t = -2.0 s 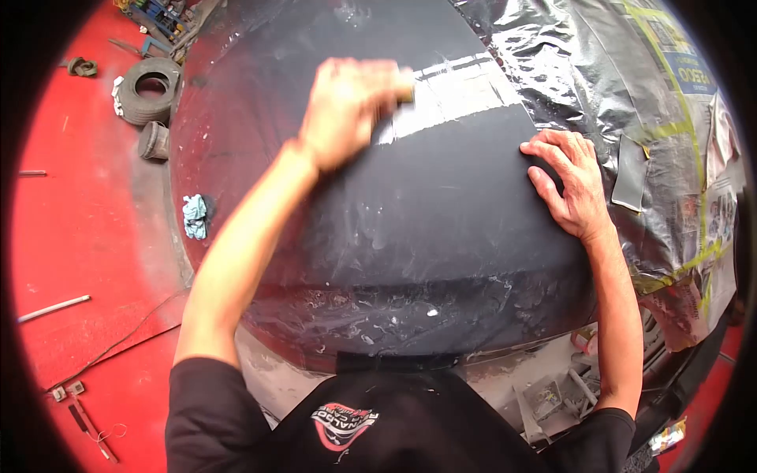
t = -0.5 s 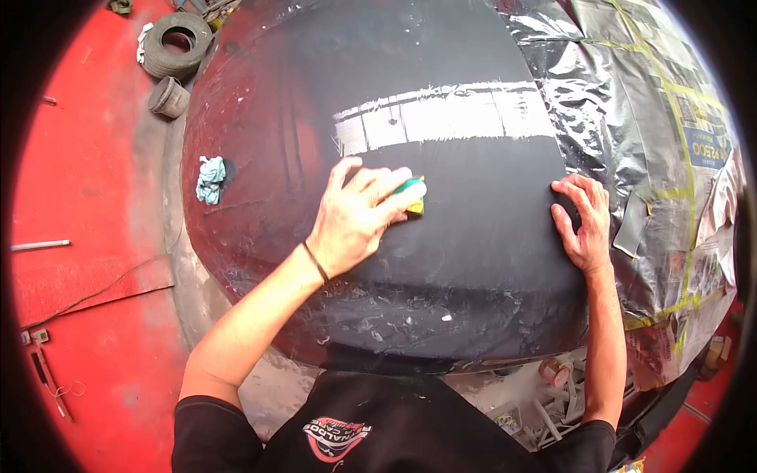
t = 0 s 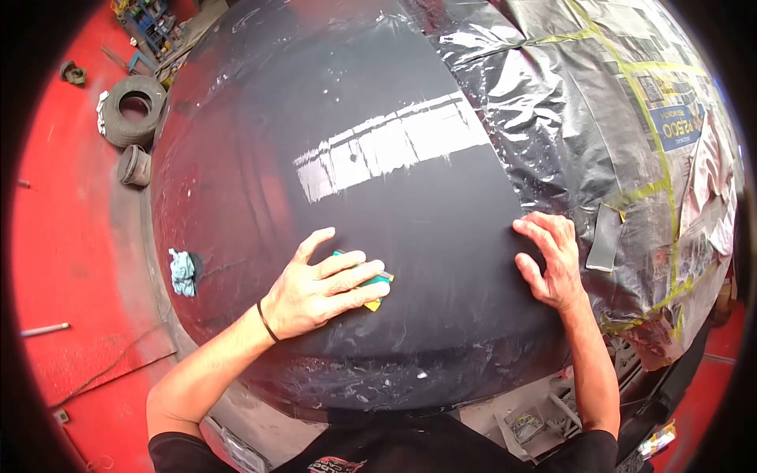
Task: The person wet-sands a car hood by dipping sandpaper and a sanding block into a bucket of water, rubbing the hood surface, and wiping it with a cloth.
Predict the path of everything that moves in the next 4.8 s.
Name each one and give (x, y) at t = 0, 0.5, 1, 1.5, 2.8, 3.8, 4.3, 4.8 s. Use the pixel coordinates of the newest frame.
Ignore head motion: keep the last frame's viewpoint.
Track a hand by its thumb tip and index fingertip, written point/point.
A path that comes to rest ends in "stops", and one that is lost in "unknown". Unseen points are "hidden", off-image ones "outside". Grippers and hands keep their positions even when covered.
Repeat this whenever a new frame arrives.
yellow-green sanding block with sandpaper: (374, 289) (484, 245) (446, 288) (250, 395) (175, 241) (214, 124) (162, 274) (100, 271)
light blue cloth: (182, 272) (182, 272) (182, 272) (182, 272) (165, 216) (214, 216) stops
left hand: (359, 297)/(384, 289) (461, 248)/(485, 245) (440, 300)/(453, 279) (259, 403)/(245, 393) (180, 250)/(175, 237) (212, 132)/(218, 127) (160, 280)/(167, 269) (94, 265)/(103, 277)
right hand: (519, 257)/(520, 225) (533, 245)/(527, 222) (542, 234)/(535, 212) (178, 310)/(157, 290) (159, 222)/(174, 210) (179, 218)/(187, 214) (149, 275)/(162, 261) (108, 298)/(111, 272)

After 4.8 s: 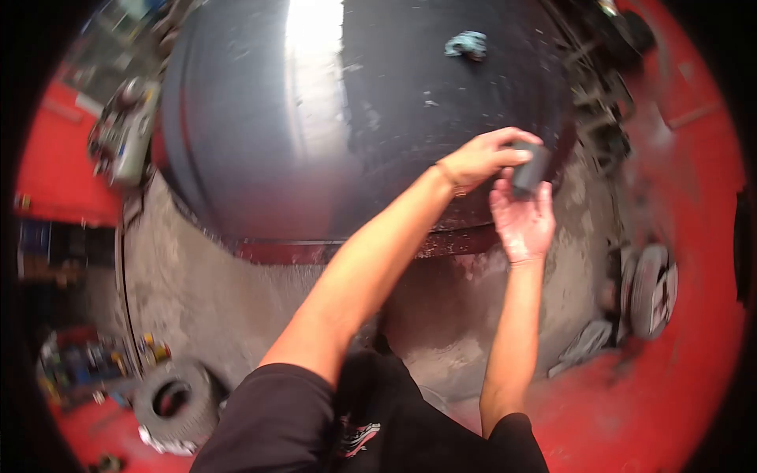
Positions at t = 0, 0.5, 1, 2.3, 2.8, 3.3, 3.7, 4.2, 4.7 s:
yellow-green sanding block with sandpaper: (528, 168) (471, 139) (529, 100) (441, 61) (436, 92) (431, 121) (477, 120) (444, 135) (431, 140)
light blue cloth: (466, 46) (466, 46) (498, 54) (340, 33) stops
left hand: (529, 158)/(538, 144) (462, 63)/(469, 43) (499, 62)/(499, 60) (345, 42)/(346, 18) stops
right hand: (550, 185)/(521, 167) (454, 141)/(471, 131) (520, 104)/(527, 100) (431, 70)/(441, 60) (426, 102)/(436, 89) (420, 128)/(431, 116) (466, 126)/(478, 119) (433, 139)/(449, 133) (422, 143)/(437, 135)

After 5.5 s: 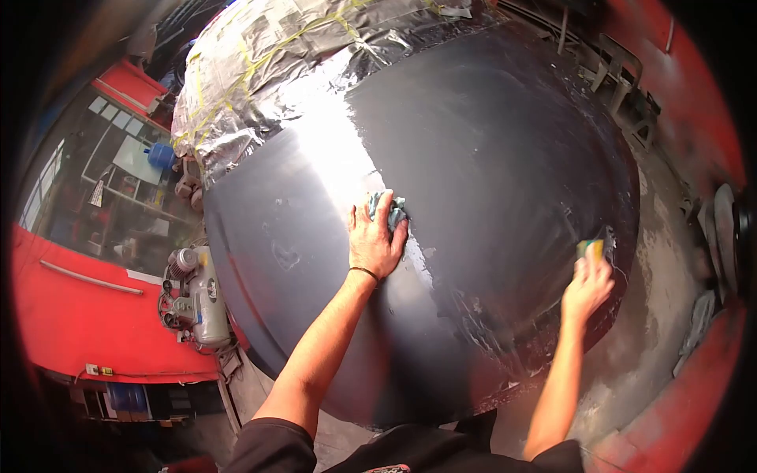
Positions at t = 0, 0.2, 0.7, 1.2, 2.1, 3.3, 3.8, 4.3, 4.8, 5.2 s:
yellow-green sanding block with sandpaper: (590, 252) (555, 291) (553, 301) (567, 292) (560, 319) (589, 328) (578, 305) (580, 288) (509, 225) (559, 145)
light blue cloth: (388, 209) (388, 212) (386, 209) (388, 210) (390, 212) (391, 211) (390, 214) (413, 205) (388, 210) (387, 210)
left hand: (404, 224)/(388, 193) (403, 225)/(388, 193) (403, 222)/(387, 193) (405, 222)/(390, 193) (405, 219)/(389, 189) (406, 219)/(388, 189) (403, 220)/(389, 193) (427, 221)/(415, 193) (401, 221)/(388, 194) (401, 222)/(389, 192)
right hand: (581, 264)/(590, 248) (545, 307)/(554, 288) (544, 310)/(555, 296) (557, 303)/(566, 287) (548, 330)/(560, 318) (575, 335)/(588, 328) (567, 315)/(578, 303) (565, 293)/(578, 290) (496, 239)/(511, 229) (553, 157)/(555, 146)

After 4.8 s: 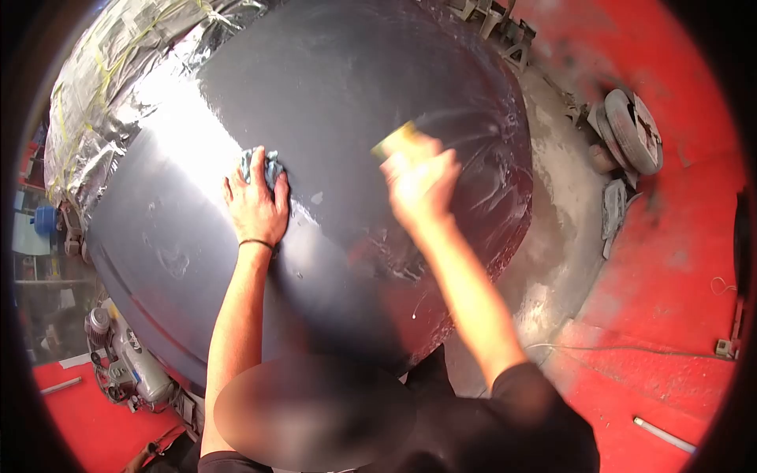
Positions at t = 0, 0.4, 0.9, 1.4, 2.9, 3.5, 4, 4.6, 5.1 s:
yellow-green sanding block with sandpaper: (397, 142) (433, 62) (460, 69) (494, 114) (430, 103) (384, 104) (349, 139) (377, 211) (382, 188)
light blue cloth: (263, 168) (261, 168) (261, 167) (264, 166) (243, 166) stops
left hand: (279, 176)/(259, 151) (279, 176)/(259, 148) (277, 176)/(256, 149) (278, 174)/(259, 146) (260, 166)/(235, 144) (258, 163)/(234, 143) (258, 165)/(232, 143) (260, 163)/(234, 143) (262, 167)/(238, 142)
right hand: (387, 160)/(400, 147) (428, 74)/(429, 64) (460, 84)/(458, 70) (495, 129)/(494, 113) (426, 116)/(427, 102) (378, 119)/(379, 104) (347, 160)/(348, 143) (375, 227)/(370, 206) (390, 198)/(394, 181)

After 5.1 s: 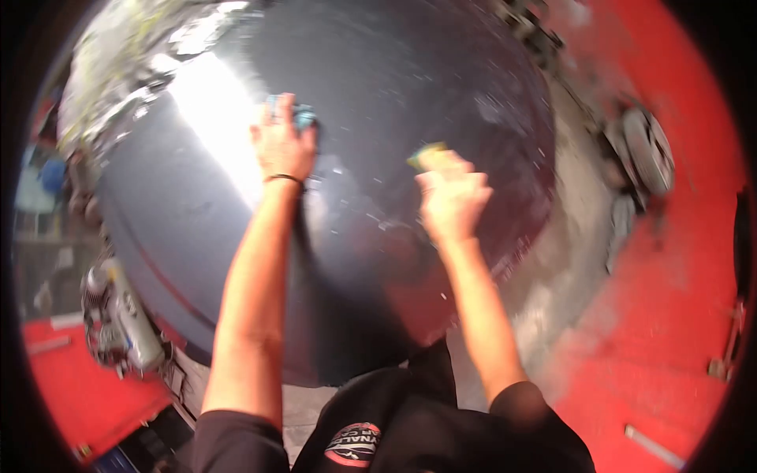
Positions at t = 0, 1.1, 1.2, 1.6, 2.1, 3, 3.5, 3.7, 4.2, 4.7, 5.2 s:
yellow-green sanding block with sandpaper: (429, 158) (504, 128) (491, 163) (530, 141) (539, 161) (544, 206) (520, 236) (495, 259) (502, 218) (523, 135) (511, 109)
right hand: (436, 169)/(441, 154) (500, 147)/(505, 135) (484, 179)/(489, 165) (526, 150)/(530, 141) (534, 169)/(539, 158) (536, 214)/(544, 204) (511, 247)/(521, 236) (486, 271)/(498, 257) (496, 233)/(503, 218) (518, 144)/(524, 132) (504, 116)/(510, 103)

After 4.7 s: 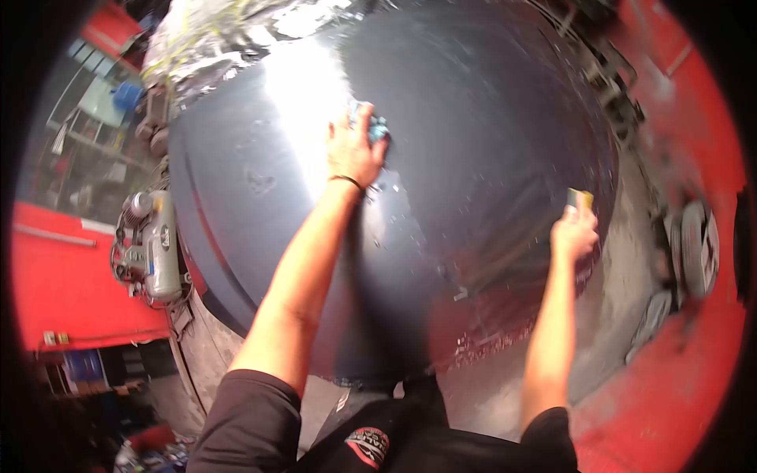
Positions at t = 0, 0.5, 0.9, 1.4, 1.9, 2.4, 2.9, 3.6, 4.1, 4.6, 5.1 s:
yellow-green sanding block with sandpaper: (578, 201) (574, 172) (520, 158) (519, 128) (523, 156) (543, 172) (549, 194) (558, 204) (569, 201) (583, 226) (589, 252)
light blue cloth: (370, 124) (367, 121) (369, 122) (369, 121) (368, 121) (368, 122) (370, 123) (549, 44) (495, 158) (500, 188) (503, 189)
left hand: (382, 137)/(367, 105) (383, 142)/(366, 105) (382, 145)/(364, 106) (381, 144)/(365, 106) (381, 142)/(367, 106) (382, 139)/(368, 104) (385, 133)/(371, 104) (555, 53)/(535, 45) (506, 168)/(503, 150) (505, 199)/(512, 183) (510, 198)/(519, 181)
right hand: (571, 209)/(581, 199) (565, 177)/(575, 166) (513, 169)/(519, 150) (513, 143)/(517, 126) (521, 172)/(523, 151) (538, 188)/(544, 170) (543, 211)/(548, 195) (552, 218)/(561, 201) (561, 215)/(570, 200) (574, 236)/(584, 224) (579, 264)/(590, 252)

